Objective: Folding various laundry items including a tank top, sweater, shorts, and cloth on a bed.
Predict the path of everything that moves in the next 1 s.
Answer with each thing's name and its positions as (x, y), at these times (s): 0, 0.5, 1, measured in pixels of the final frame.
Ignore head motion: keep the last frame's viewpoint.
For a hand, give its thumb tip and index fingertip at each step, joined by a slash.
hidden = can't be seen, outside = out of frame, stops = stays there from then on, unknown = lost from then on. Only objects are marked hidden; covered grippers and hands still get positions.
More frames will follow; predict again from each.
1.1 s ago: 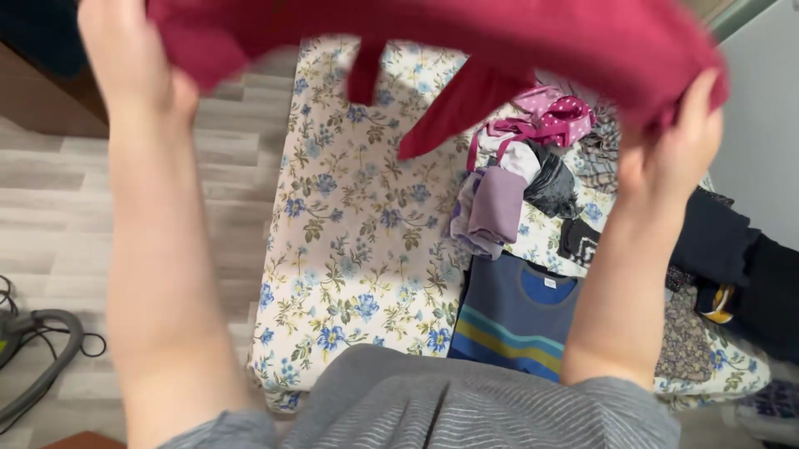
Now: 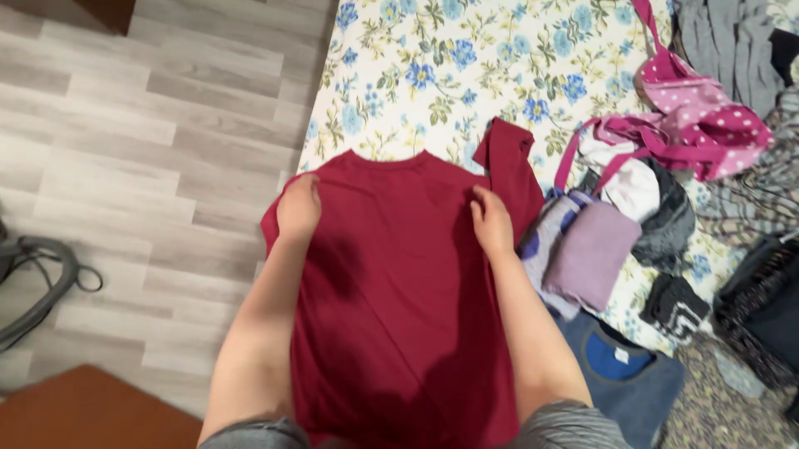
dark red long-sleeved shirt: (399, 293) (410, 260) (621, 170)
left hand: (318, 188)/(316, 180) (303, 129)/(287, 116) outside/(1, 251)
right hand: (472, 203)/(476, 189) (536, 128)/(552, 118) outside

